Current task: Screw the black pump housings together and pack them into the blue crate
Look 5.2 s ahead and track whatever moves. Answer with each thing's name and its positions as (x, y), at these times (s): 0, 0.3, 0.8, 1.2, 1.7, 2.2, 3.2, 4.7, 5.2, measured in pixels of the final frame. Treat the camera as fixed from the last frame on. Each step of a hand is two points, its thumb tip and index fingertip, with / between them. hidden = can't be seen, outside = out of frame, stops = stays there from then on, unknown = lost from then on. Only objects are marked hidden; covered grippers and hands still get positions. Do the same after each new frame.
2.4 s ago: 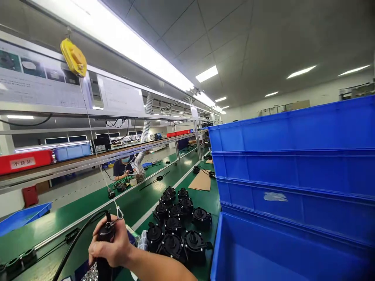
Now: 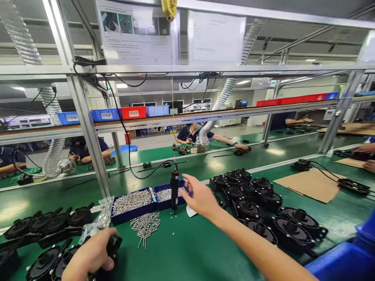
black electric screwdriver: (175, 190) (174, 187) (185, 180) (197, 177) (197, 179) (192, 183) (174, 199) (167, 203) (165, 202)
black pump housing: (107, 251) (159, 240) (170, 234) (170, 234) (170, 234) (172, 241) (175, 249) stops
left hand: (99, 266)/(116, 237) (164, 250)/(164, 234) (169, 196)/(169, 195) (174, 199)/(171, 199) (182, 222)/(181, 223) (177, 220)/(177, 222) (169, 234)/(165, 237) (173, 235)/(166, 237) (171, 233)/(165, 240)
right hand: (182, 188)/(182, 176) (167, 170)/(174, 164) (177, 166)/(180, 169) (193, 161)/(195, 166) (191, 164)/(194, 169) (184, 168)/(188, 174) (162, 185)/(168, 186) (152, 192)/(158, 192) (165, 191)/(151, 191)

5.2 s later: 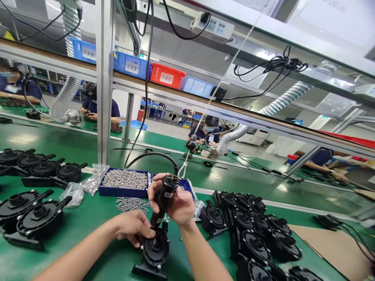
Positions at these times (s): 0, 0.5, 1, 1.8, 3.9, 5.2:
black electric screwdriver: (163, 199) (167, 199) (168, 199) (168, 199) (174, 210) (172, 213)
left hand: (158, 236)/(147, 235) (158, 239)/(149, 231) (157, 235)/(147, 230) (160, 238)/(145, 231) (142, 231)/(141, 233) unknown
right hand: (175, 192)/(154, 182) (177, 191)/(159, 184) (191, 182)/(160, 185) (183, 184)/(157, 183) (166, 228)/(166, 209) (165, 215)/(168, 203)

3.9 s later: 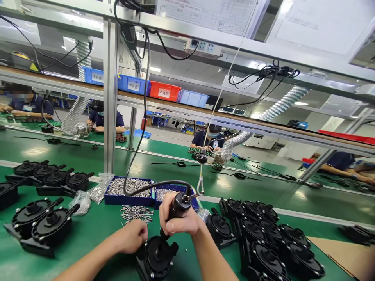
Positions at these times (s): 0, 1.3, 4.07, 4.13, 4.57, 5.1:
black electric screwdriver: (174, 215) (172, 216) (176, 209) (177, 211) (189, 208) (188, 208)
black pump housing: (158, 258) hidden (173, 255) (175, 249) (175, 253) (175, 259)
right hand: (166, 231)/(167, 214) (165, 218)/(168, 207) (157, 223)/(162, 214) (157, 223)/(162, 214) (168, 203)/(172, 203) (180, 209)/(180, 203)

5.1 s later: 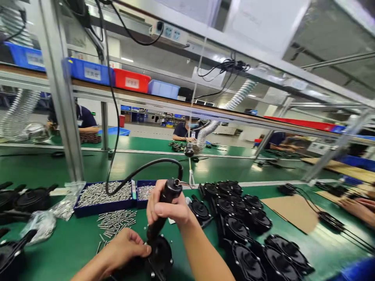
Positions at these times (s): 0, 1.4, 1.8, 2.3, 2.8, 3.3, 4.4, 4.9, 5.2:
black electric screwdriver: (163, 208) (154, 214) (154, 215) (154, 215) (151, 217) (156, 212) (168, 217) (167, 215) (170, 218)
black pump housing: (158, 259) hidden hidden (155, 265) (152, 269) stops
right hand: (154, 211)/(156, 203) (149, 231)/(151, 215) (147, 235)/(150, 218) (147, 234)/(150, 215) (137, 229)/(142, 211) (145, 202)/(153, 192) (194, 232)/(175, 209) (177, 225)/(172, 206) (185, 229)/(174, 206)

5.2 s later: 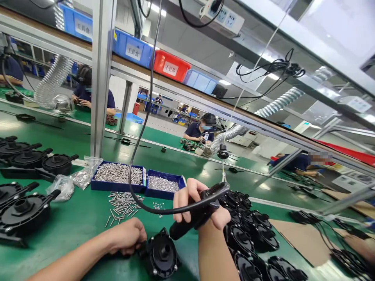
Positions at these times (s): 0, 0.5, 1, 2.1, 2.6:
black electric screwdriver: (195, 215) (199, 219) (199, 221) (179, 214) (173, 217)
left hand: (147, 243)/(139, 243) (155, 236)/(144, 240) (156, 256)/(145, 247) (153, 253)/(147, 247) (155, 255)/(148, 252)
right hand: (218, 230)/(197, 204) (243, 256)/(209, 224) (228, 260)/(198, 227) (177, 203)/(181, 195) (164, 214)/(171, 201)

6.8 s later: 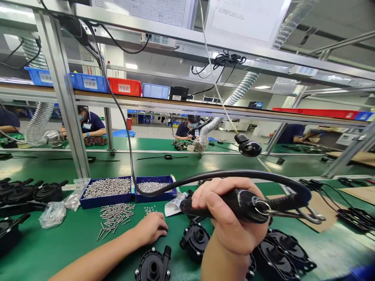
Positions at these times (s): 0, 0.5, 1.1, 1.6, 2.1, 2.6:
black electric screwdriver: (223, 205) (196, 198) (172, 197) (171, 198) (149, 202) (140, 199)
black pump housing: (154, 268) (154, 268) (153, 268) (155, 266) (144, 252) (144, 253)
left hand: (167, 235)/(168, 235) (155, 256)/(150, 253) (154, 251)/(145, 252) (153, 267)/(149, 255) (144, 247)/(135, 240) (144, 245)/(132, 240)
right hand: (207, 190)/(215, 194) (185, 187)/(190, 190) (165, 186)/(172, 187) (164, 186)/(170, 187) (144, 189)/(153, 188) (130, 189)/(142, 187)

